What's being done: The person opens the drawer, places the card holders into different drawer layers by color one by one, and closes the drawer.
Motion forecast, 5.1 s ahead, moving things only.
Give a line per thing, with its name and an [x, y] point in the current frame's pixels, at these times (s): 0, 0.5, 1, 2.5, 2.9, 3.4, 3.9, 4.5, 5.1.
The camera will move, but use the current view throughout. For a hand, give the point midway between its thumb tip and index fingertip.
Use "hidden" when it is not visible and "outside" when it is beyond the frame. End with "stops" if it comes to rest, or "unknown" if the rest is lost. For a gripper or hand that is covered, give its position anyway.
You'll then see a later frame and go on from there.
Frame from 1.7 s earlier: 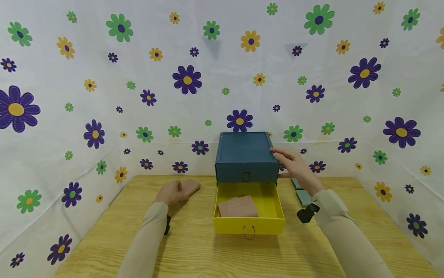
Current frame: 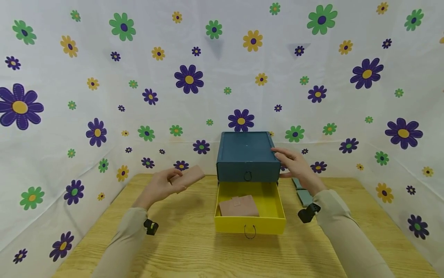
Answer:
pink card holder: [188, 178] [186, 178] [188, 179] [207, 186] [214, 187] [223, 188] [231, 191] [240, 196] [244, 197]
left hand: [181, 180] [178, 180] [179, 180] [197, 188] [203, 189] [211, 189] [219, 192] [227, 195] [232, 195]

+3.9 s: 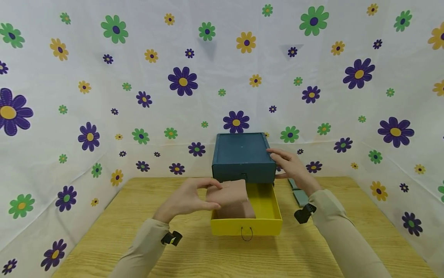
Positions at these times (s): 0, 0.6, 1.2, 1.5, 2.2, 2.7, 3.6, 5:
pink card holder: [227, 193] [236, 198] [239, 199] [234, 200] stops
left hand: [215, 194] [223, 198] [228, 197] [225, 194] [222, 192] [225, 197] [234, 214] [239, 237]

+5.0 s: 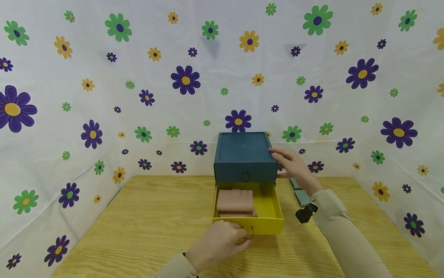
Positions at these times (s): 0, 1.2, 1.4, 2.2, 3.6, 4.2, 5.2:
yellow drawer: [248, 209] [247, 207] [247, 206] [246, 201] [246, 194] [246, 192] [245, 191]
left hand: [240, 236] [241, 227] [241, 226] [241, 216] [241, 201] [241, 197] [240, 196]

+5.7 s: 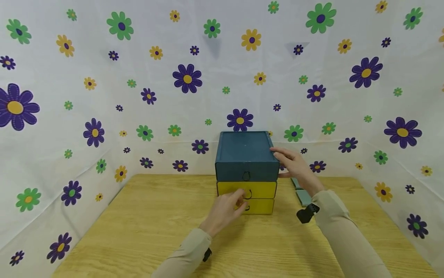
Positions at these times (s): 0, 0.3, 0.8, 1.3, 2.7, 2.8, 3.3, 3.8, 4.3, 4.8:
left hand: [239, 198] [238, 207] [238, 207] [239, 209] [239, 209] [239, 208] [237, 202] [233, 188] [220, 171] [215, 154]

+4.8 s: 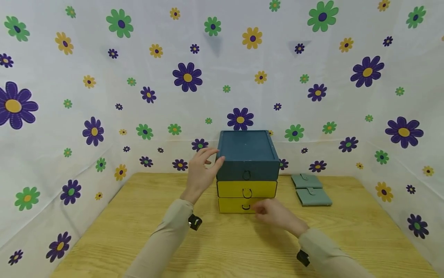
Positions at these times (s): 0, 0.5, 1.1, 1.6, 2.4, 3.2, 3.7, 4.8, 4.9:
yellow drawer: [246, 205] [246, 205] [246, 207] [246, 209] [247, 213] [250, 223] stops
right hand: [245, 208] [240, 208] [237, 210] [237, 214] [239, 224] [243, 246] [243, 251] [258, 206] [262, 202]

